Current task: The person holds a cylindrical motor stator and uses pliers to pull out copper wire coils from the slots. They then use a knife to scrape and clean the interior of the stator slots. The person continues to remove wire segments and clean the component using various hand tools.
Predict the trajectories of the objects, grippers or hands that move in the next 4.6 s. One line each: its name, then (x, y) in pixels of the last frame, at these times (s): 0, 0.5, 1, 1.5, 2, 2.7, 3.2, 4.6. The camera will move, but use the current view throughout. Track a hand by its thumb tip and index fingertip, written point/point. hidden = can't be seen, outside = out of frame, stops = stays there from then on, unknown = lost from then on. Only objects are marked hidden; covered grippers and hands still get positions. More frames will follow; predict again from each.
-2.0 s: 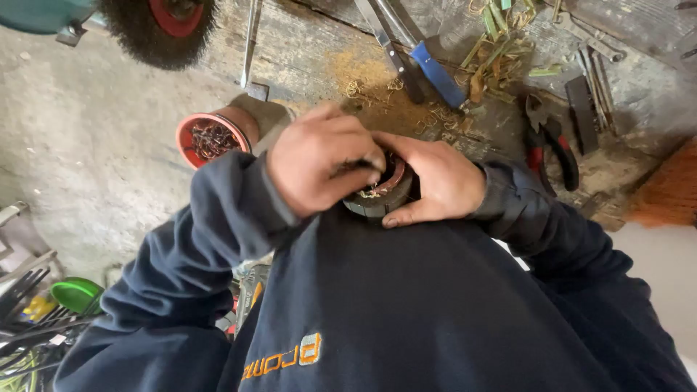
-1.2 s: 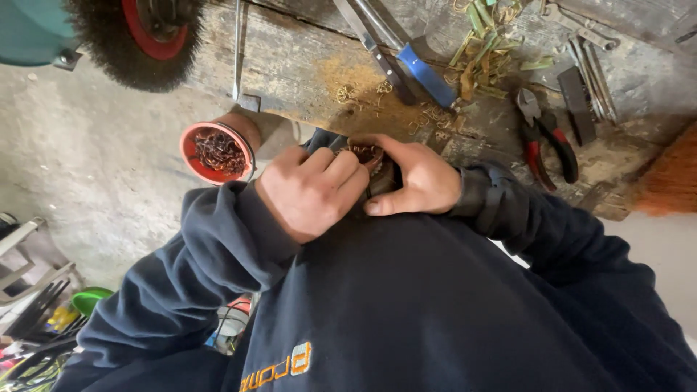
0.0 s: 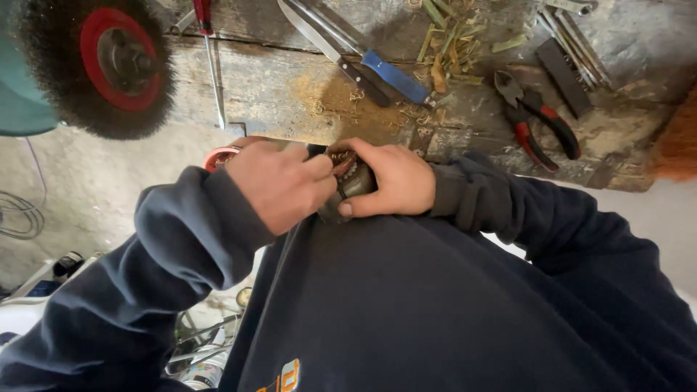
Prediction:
cylindrical motor stator with copper windings: (348, 177) (348, 175) (338, 182) (337, 175) (336, 185) (332, 200) (332, 202) (333, 194)
left hand: (312, 196)/(310, 191) (327, 190)/(311, 183) (321, 189)/(309, 188) (349, 277)/(335, 265) (300, 159)/(299, 139) (319, 197)/(323, 188) (322, 198)/(327, 187) (326, 181)/(324, 169)
right hand: (344, 213)/(332, 150) (347, 212)/(331, 146) (339, 212)/(331, 147) (342, 202)/(334, 144) (349, 219)/(329, 144) (344, 229)/(325, 154) (343, 232)/(325, 156) (343, 221)/(326, 149)

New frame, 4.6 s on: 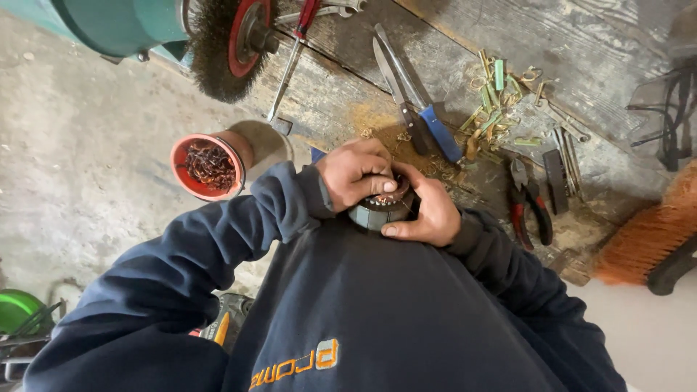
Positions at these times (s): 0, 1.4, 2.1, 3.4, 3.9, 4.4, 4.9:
cylindrical motor stator with copper windings: (382, 204) (392, 204) (378, 187) (368, 200) (357, 201) (336, 209) (358, 223)
cutting pliers with red and black handles: (525, 196) (525, 196) (525, 196) (525, 196) (525, 196) (518, 197) (480, 207)
left hand: (390, 190)/(388, 179) (371, 209)/(371, 200) (370, 237)/(369, 144) (376, 235)/(368, 170) (366, 242)/(365, 168) (330, 222)/(346, 166) (367, 224)/(361, 184)
right hand: (387, 229)/(387, 165) (386, 232)/(383, 169) (383, 226)/(389, 150) (389, 210)/(386, 193) (380, 222)/(378, 211) (498, 203)/(535, 187) (452, 233)/(453, 219)

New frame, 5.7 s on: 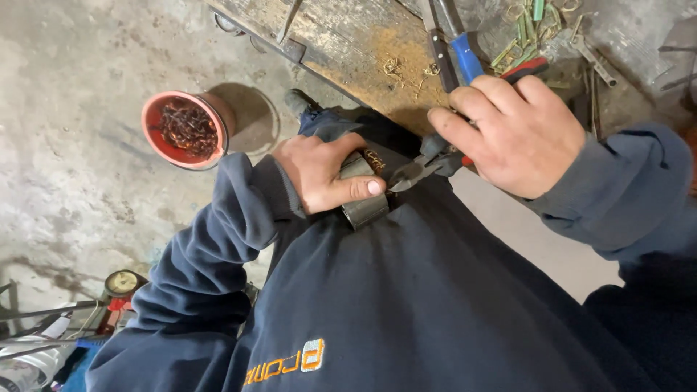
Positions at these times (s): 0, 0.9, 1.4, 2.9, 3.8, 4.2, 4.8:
cylindrical motor stator with copper windings: (363, 191) (365, 186) (368, 186) (337, 169) (345, 170) (357, 171) (362, 172)
cutting pliers with red and black handles: (449, 157) (432, 190) (433, 199) (417, 204) (462, 132) (441, 141) (430, 139)
left hand: (379, 190)/(363, 146) (372, 200)/(370, 145) (383, 209)/(367, 147) (349, 190)/(338, 151) (347, 185)/(339, 132) (368, 189)/(350, 135) (372, 188)/(350, 134)
right hand: (467, 134)/(437, 108) (413, 195)/(410, 165) (421, 209)/(425, 169) (438, 220)/(423, 223) (473, 149)/(472, 86) (457, 129)/(426, 95) (450, 117)/(407, 99)

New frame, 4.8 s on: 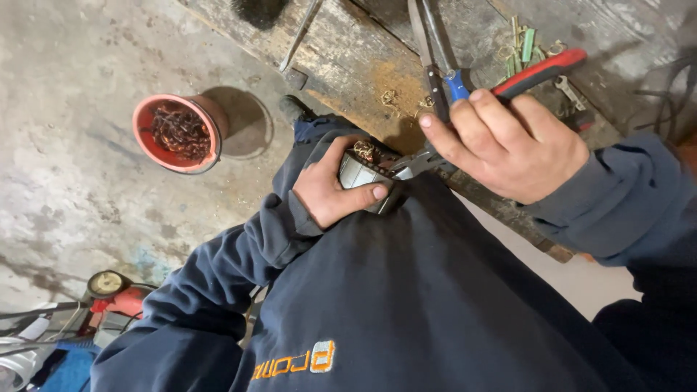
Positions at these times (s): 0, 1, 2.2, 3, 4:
cylindrical motor stator with copper windings: (370, 176) (377, 188) (344, 220) (361, 205) (381, 220)
cutting pliers with red and black handles: (452, 147) (441, 212) (453, 165) (448, 191) (448, 216)
left hand: (381, 193)/(361, 139) (386, 225)/(372, 145) (289, 243)/(357, 179) (324, 150)/(393, 183) (370, 194)/(411, 201)
right hand: (466, 130)/(429, 109) (457, 206)/(440, 186) (451, 183)/(447, 141) (464, 177)/(442, 154) (448, 203)/(444, 185)

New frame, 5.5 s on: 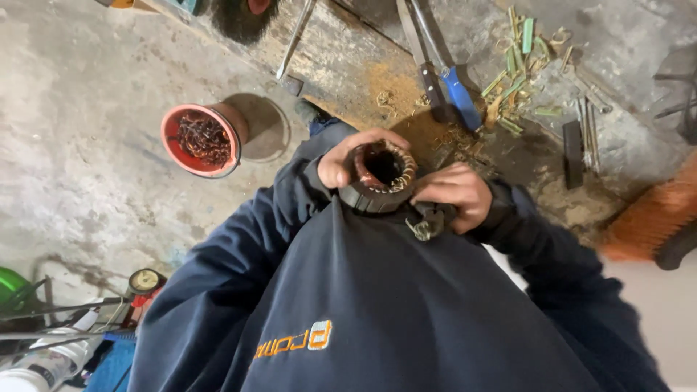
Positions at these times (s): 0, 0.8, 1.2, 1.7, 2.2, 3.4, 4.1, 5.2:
cylindrical motor stator with copper windings: (378, 176) (379, 192) (389, 189) (394, 200) (393, 185) (423, 208) (422, 205) (421, 195)
cutting pliers with red and black handles: (436, 218) (457, 133) (435, 151) (431, 148) (442, 151) (479, 185) (481, 181) (464, 168)
left hand: (343, 189)/(404, 148) (368, 235)/(395, 155) (374, 234)/(400, 188) (377, 238)/(412, 205) (374, 193)/(419, 136) (400, 279)/(479, 156) (413, 276)/(494, 165) (418, 244)/(447, 141)
right hand: (444, 221)/(420, 200) (448, 169)/(446, 130) (435, 180)/(430, 135) (434, 164)/(434, 120) (448, 178)/(436, 117) (497, 199)/(471, 152) (500, 191)/(472, 137) (457, 181)/(457, 152)

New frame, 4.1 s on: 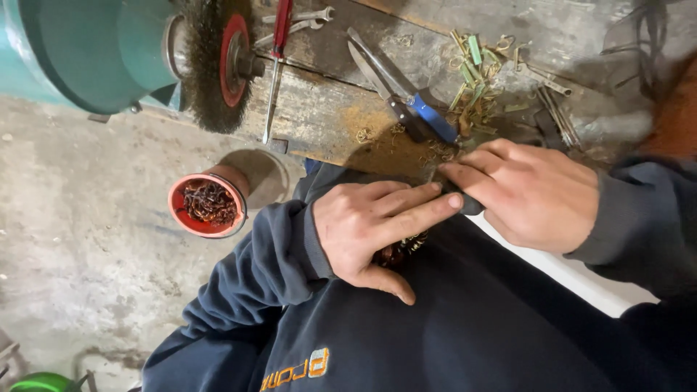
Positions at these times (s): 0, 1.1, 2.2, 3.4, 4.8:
cylindrical motor stator with copper windings: (397, 242) (401, 228) (397, 233) (407, 251) (391, 237)
cutting pliers with red and black handles: (463, 198) (455, 180) (467, 175) (457, 216) (455, 180)
left hand: (406, 308)/(452, 196) (409, 274)/(414, 174) (411, 266)/(406, 196) (421, 290)/(428, 228) (375, 234)/(392, 210)
right hand: (484, 204)/(445, 158) (451, 194)/(445, 166) (470, 189)/(462, 167) (468, 221)/(455, 198) (462, 196)/(455, 167)

